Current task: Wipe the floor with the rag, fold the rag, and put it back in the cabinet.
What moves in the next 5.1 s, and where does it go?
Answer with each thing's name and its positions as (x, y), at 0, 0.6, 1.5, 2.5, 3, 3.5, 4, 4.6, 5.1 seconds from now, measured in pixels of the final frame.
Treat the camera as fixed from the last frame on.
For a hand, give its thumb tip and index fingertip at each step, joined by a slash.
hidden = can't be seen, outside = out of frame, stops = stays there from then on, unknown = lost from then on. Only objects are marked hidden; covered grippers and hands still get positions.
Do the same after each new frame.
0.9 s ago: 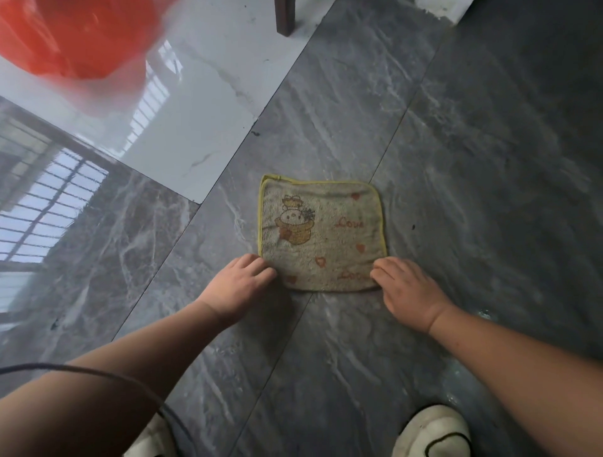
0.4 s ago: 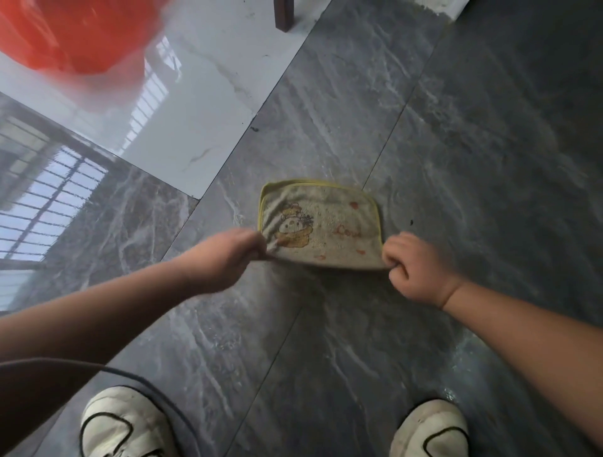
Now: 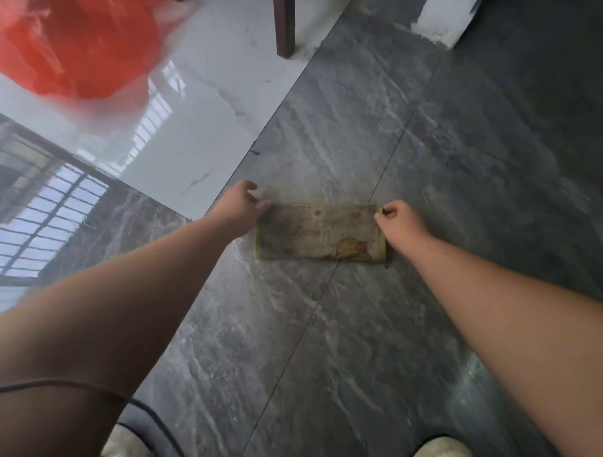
left hand: (270, 199)/(257, 188) (277, 239)/(269, 242) unknown
right hand: (378, 213)/(384, 210) (362, 237)/(365, 238) unknown

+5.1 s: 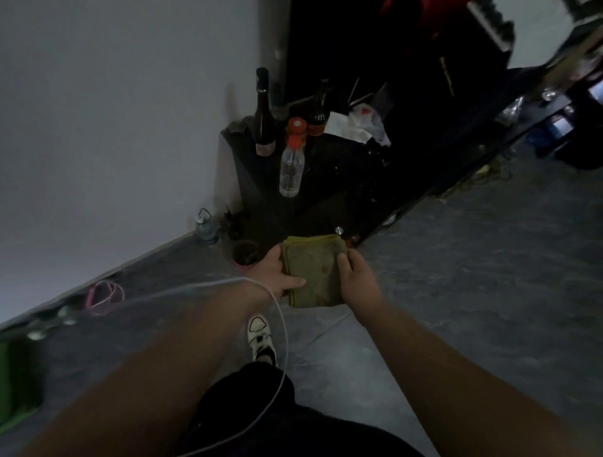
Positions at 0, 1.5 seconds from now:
small yellow-edged patterned rag: (315, 271) (312, 228)
left hand: (308, 285)/(291, 247) (316, 237)/(299, 222)
right hand: (340, 252)/(332, 254) (321, 237)/(313, 215)

